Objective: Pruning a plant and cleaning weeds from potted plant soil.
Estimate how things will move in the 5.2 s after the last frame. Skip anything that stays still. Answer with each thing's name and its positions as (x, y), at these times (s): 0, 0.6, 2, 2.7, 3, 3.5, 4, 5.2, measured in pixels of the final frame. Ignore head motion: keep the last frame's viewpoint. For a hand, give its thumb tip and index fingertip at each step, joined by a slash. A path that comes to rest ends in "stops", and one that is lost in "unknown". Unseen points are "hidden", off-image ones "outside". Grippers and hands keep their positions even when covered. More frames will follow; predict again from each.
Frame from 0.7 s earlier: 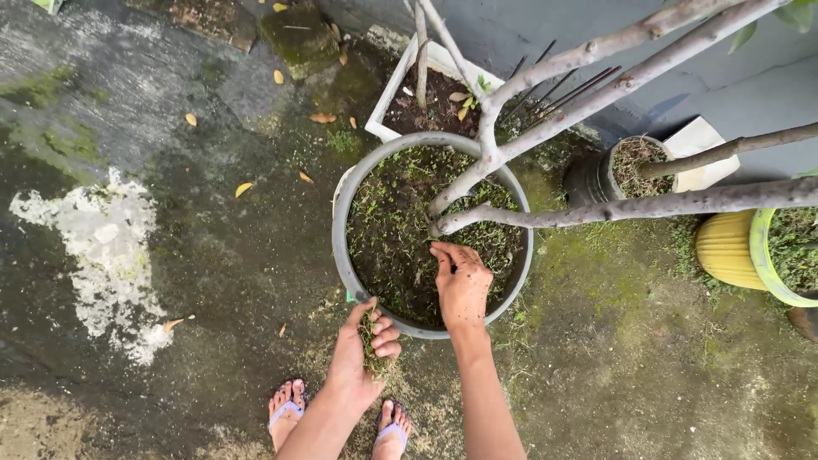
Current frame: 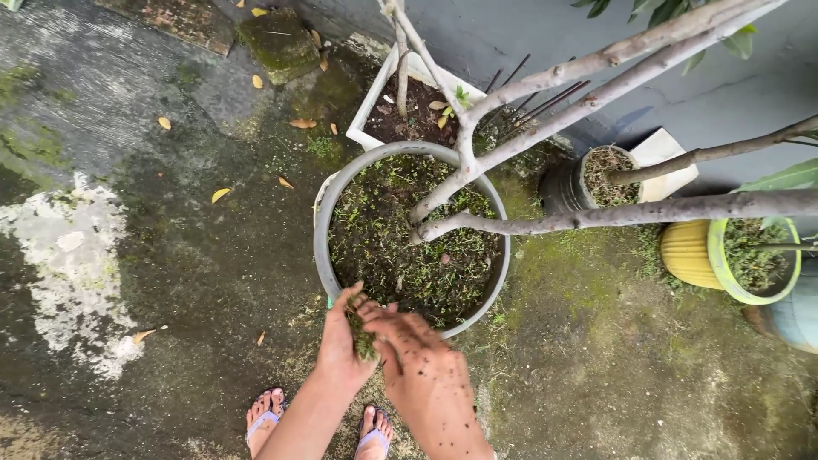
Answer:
bunch of green weeds: (362, 336) (345, 345) (311, 338) (324, 316) (318, 324) (324, 330) (330, 328) (331, 334)
left hand: (358, 288)/(361, 310) (344, 299)/(340, 319) (301, 301)/(305, 314) (314, 283)/(322, 278) (304, 279)/(301, 302) (317, 288)/(316, 311) (321, 285)/(336, 288) (324, 289)/(318, 310)
right hand: (379, 343)/(370, 325) (425, 246)/(450, 228) (410, 186)/(406, 154) (353, 254)/(365, 253) (355, 248)/(351, 225) (365, 225)/(372, 215) (339, 316)/(350, 297) (444, 317)/(455, 306)

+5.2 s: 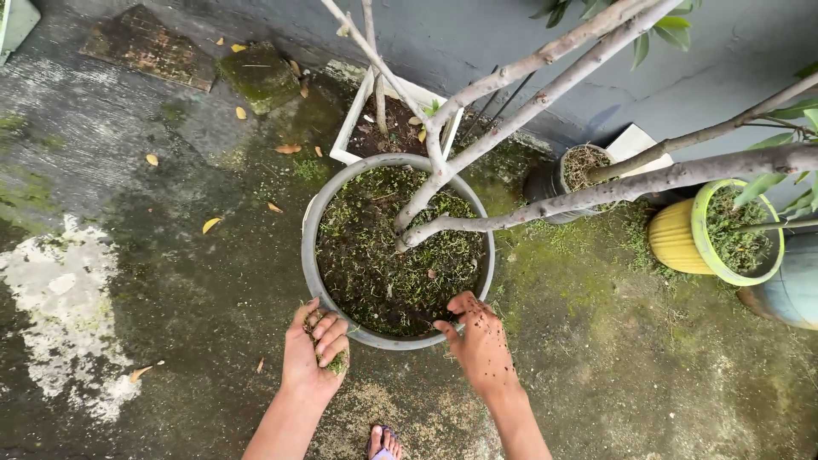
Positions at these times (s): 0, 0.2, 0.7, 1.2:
bunch of green weeds: (327, 346) (325, 348) (330, 357) (352, 372)
left hand: (317, 303)/(312, 324) (316, 307)/(314, 323) (321, 317)/(321, 335) (346, 328)/(368, 339)
right hand: (438, 320)/(447, 308) (456, 322)/(451, 309) (405, 331)/(406, 305) (355, 391)/(353, 370)

